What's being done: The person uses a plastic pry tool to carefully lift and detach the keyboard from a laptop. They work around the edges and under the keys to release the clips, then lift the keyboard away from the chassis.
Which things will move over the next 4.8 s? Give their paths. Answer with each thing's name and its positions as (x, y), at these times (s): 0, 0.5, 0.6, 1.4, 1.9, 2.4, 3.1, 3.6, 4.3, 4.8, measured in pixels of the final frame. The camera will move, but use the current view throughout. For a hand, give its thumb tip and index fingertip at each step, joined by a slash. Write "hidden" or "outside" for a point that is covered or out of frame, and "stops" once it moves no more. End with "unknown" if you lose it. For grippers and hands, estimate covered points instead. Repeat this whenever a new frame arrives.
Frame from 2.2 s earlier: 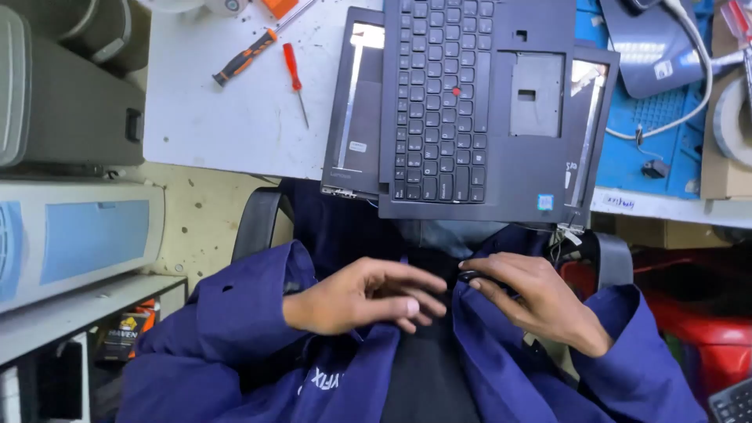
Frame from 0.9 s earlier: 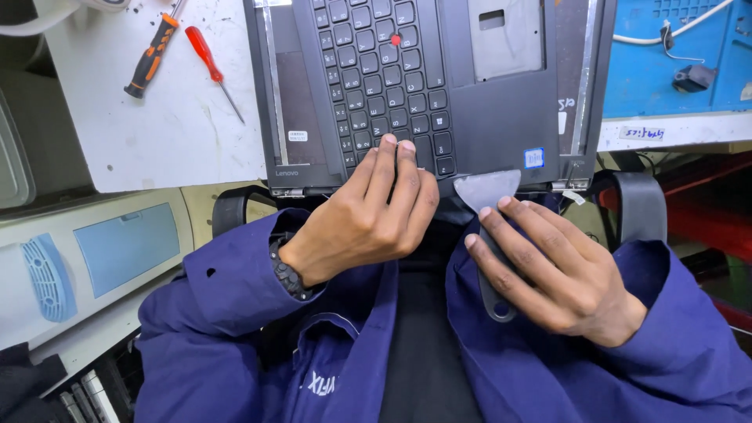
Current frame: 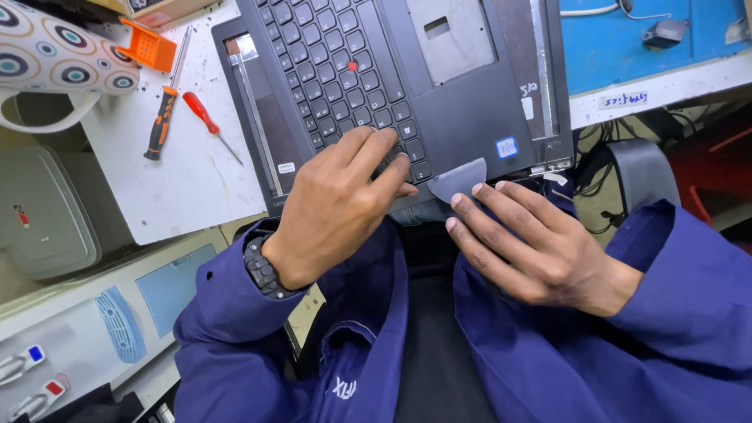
dark plastic pry tool: (465, 194) (463, 187) (464, 184) (443, 219) (435, 213) (423, 229) (426, 208) (426, 206) (425, 205) (426, 189)
laptop chassis with keyboard: (385, 76) (385, 67) (386, 63) (387, 68) (379, 71) (379, 61) (387, 60) (387, 63) (388, 62) (376, 60)
left hand: (420, 175)/(393, 168) (411, 177)/(401, 176) (412, 176)/(401, 177) (407, 179)/(404, 178) (406, 178)/(400, 168) (405, 171)/(399, 161) (409, 169)/(403, 169) (410, 170)/(402, 171) (409, 166)/(399, 179) (414, 178)/(393, 178)
right hand: (468, 241)/(451, 223) (465, 234)/(452, 219) (463, 235)/(450, 216) (426, 235)/(418, 218) (408, 242)/(408, 228) (405, 266)/(400, 257) (428, 246)/(407, 231) (429, 238)/(417, 227) (436, 233)/(421, 220) (434, 216)/(421, 200)

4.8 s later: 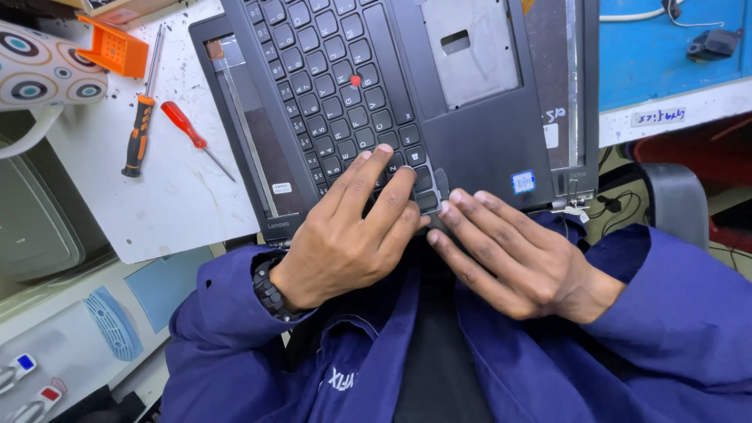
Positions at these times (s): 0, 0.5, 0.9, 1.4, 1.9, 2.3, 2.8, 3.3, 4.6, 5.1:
dark plastic pry tool: (439, 223) (431, 224) (414, 234) (407, 235) (399, 238) (384, 237) (383, 248) (371, 246) (384, 264) (375, 268)
laptop chassis with keyboard: (388, 89) (383, 93) (372, 100) (368, 100) (342, 110) (365, 91) (343, 102) (330, 113) (349, 115) (355, 116)
left hand: (427, 218)/(403, 211) (404, 222)/(400, 196) (349, 232)/(358, 223) (357, 234)/(366, 221) (334, 229)/(334, 224) (360, 260)/(326, 213) (356, 253)/(310, 196) (340, 231)/(295, 193) (312, 235)/(317, 242) (312, 231)/(316, 242)
right hand: (449, 254)/(433, 235) (449, 252)/(426, 235) (428, 261)/(413, 252) (420, 260)/(406, 252) (411, 259)/(398, 251) (394, 264)/(386, 257) (388, 282)/(383, 276) (375, 272)/(365, 277) (381, 269)/(361, 266) (369, 269)/(362, 264)

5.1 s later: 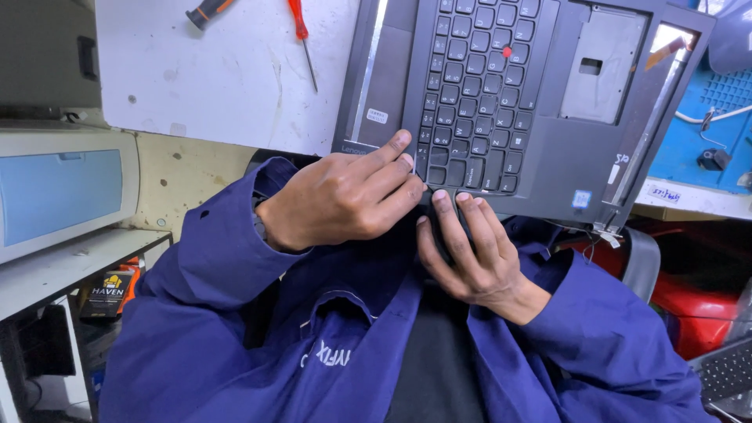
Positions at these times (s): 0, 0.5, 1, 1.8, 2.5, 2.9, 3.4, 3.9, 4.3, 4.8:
dark plastic pry tool: (437, 229) (442, 216) (477, 210) (519, 224) (517, 213) (506, 220) stops
laptop chassis with keyboard: (532, 79) (536, 81) (540, 69) (552, 75) stops
left hand: (413, 168)/(402, 182) (419, 172)/(413, 183) (422, 176)/(417, 189) (489, 164)/(476, 178) (492, 178)/(482, 182) (498, 180)/(481, 181) (501, 181)/(484, 182) (498, 181)/(480, 183) stops
right hand: (432, 228)/(423, 223) (441, 249)/(432, 226) (469, 266)/(461, 252) (519, 255)/(511, 244) (521, 238)/(507, 225) (505, 243)/(491, 227) (505, 238)/(490, 221) (512, 246)/(494, 222) stops

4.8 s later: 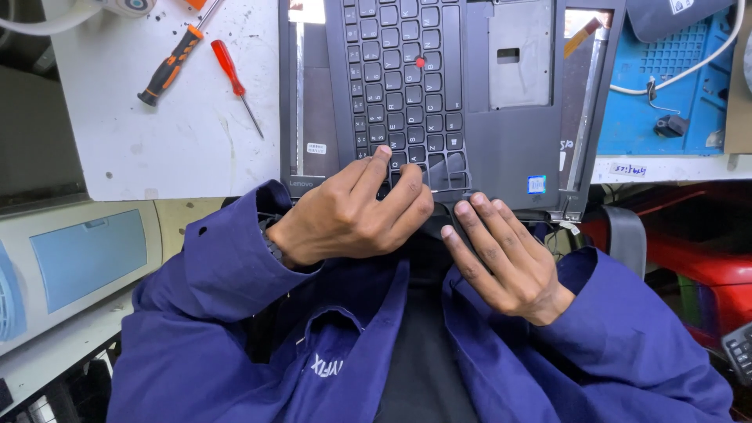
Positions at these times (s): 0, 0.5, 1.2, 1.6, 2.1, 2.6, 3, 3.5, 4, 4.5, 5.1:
dark plastic pry tool: (456, 217) (458, 211) (493, 222) (507, 209) (509, 210) (508, 212) (497, 214) (485, 216) (493, 213) (510, 238) (555, 154)
left hand: (426, 188)/(410, 194) (425, 191)/(412, 193) (424, 188)/(406, 196) (423, 188)/(405, 196) (447, 214)/(424, 177) (465, 196)/(447, 148) (454, 209)/(448, 111) (448, 202)/(432, 129) (453, 203)/(427, 123) (448, 203)/(421, 125) (450, 199)/(414, 129)
right hand: (464, 243)/(446, 230) (463, 235)/(445, 217) (494, 231)/(466, 209) (492, 219)/(486, 190) (489, 219)/(483, 193) (488, 219)/(484, 195) (481, 215)/(470, 192) (478, 223)/(482, 206) (473, 226)/(475, 202) (499, 256)/(493, 237) (583, 157)/(582, 150)

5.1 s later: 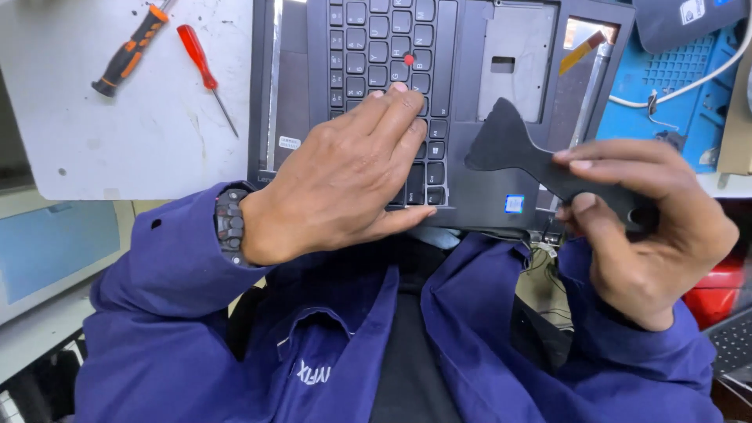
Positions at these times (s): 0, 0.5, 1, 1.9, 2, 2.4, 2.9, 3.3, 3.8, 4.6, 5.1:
dark plastic pry tool: (552, 172) (498, 149) (480, 144) (494, 167) (491, 163) (486, 177) (490, 182) (491, 188) (490, 186) (488, 177) (476, 155)
laptop chassis with keyboard: (437, 80) (437, 75) (438, 76) (432, 71) (431, 71) (433, 71) (433, 72) (432, 76) (436, 76) (433, 76) (422, 69)
left hand: (439, 210)/(403, 135) (439, 210)/(410, 120) (441, 208)/(411, 119) (437, 206)/(403, 123) (436, 208)/(400, 126) (435, 208)/(404, 121) (433, 204)/(406, 123) (435, 208)/(401, 127) (440, 209)/(419, 108) (436, 205)/(406, 120) (433, 196)/(395, 123)
right hand: (581, 177)/(581, 170) (526, 182)/(521, 168) (508, 159)/(502, 160) (495, 189)/(542, 156) (490, 186)/(527, 151) (469, 225)/(514, 167) (464, 168)/(453, 156) (459, 175)/(455, 152) (461, 172)/(456, 150) (474, 162)/(458, 147) (448, 148)/(438, 141)

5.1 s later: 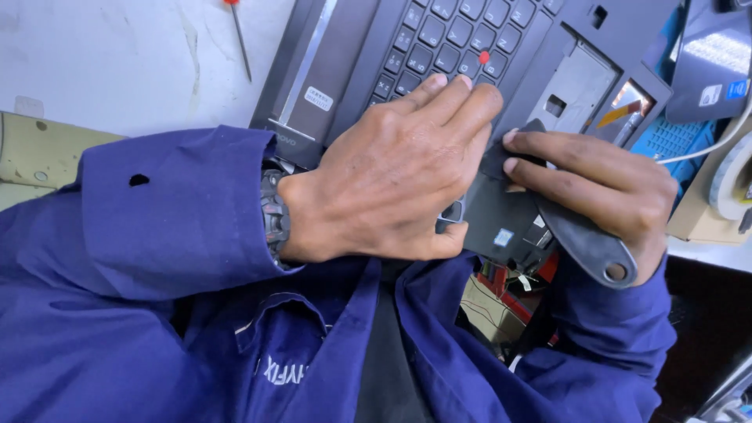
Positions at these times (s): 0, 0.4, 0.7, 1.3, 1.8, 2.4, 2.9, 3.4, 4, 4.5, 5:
dark plastic pry tool: (558, 206) (540, 218) (544, 219) (558, 215) (558, 218) (559, 218) (540, 292) (408, 229) (380, 233) (379, 236) (495, 257)
laptop chassis with keyboard: (509, 88) (505, 98) (508, 98) (537, 90) (541, 88) (542, 93) (518, 83) (481, 69) (469, 72) (474, 70) (500, 73)
left hand: (470, 220)/(460, 136) (462, 218)/(453, 151) (451, 229)/(462, 138) (450, 224)/(441, 208) (393, 186)/(390, 183) (402, 205)/(360, 224) (387, 201)/(339, 225) (367, 197)/(329, 225) (351, 193)/(321, 224) (348, 206)/(327, 221) (365, 223)/(387, 208)
right hand: (538, 192)/(507, 172) (508, 187)/(505, 172) (507, 185)/(507, 175) (523, 195)/(523, 177) (529, 199)/(529, 177) (528, 201)/(528, 178) (558, 361)/(530, 291) (400, 216)/(379, 191) (376, 211)/(364, 191) (367, 212)/(366, 195) (478, 224)/(477, 210)

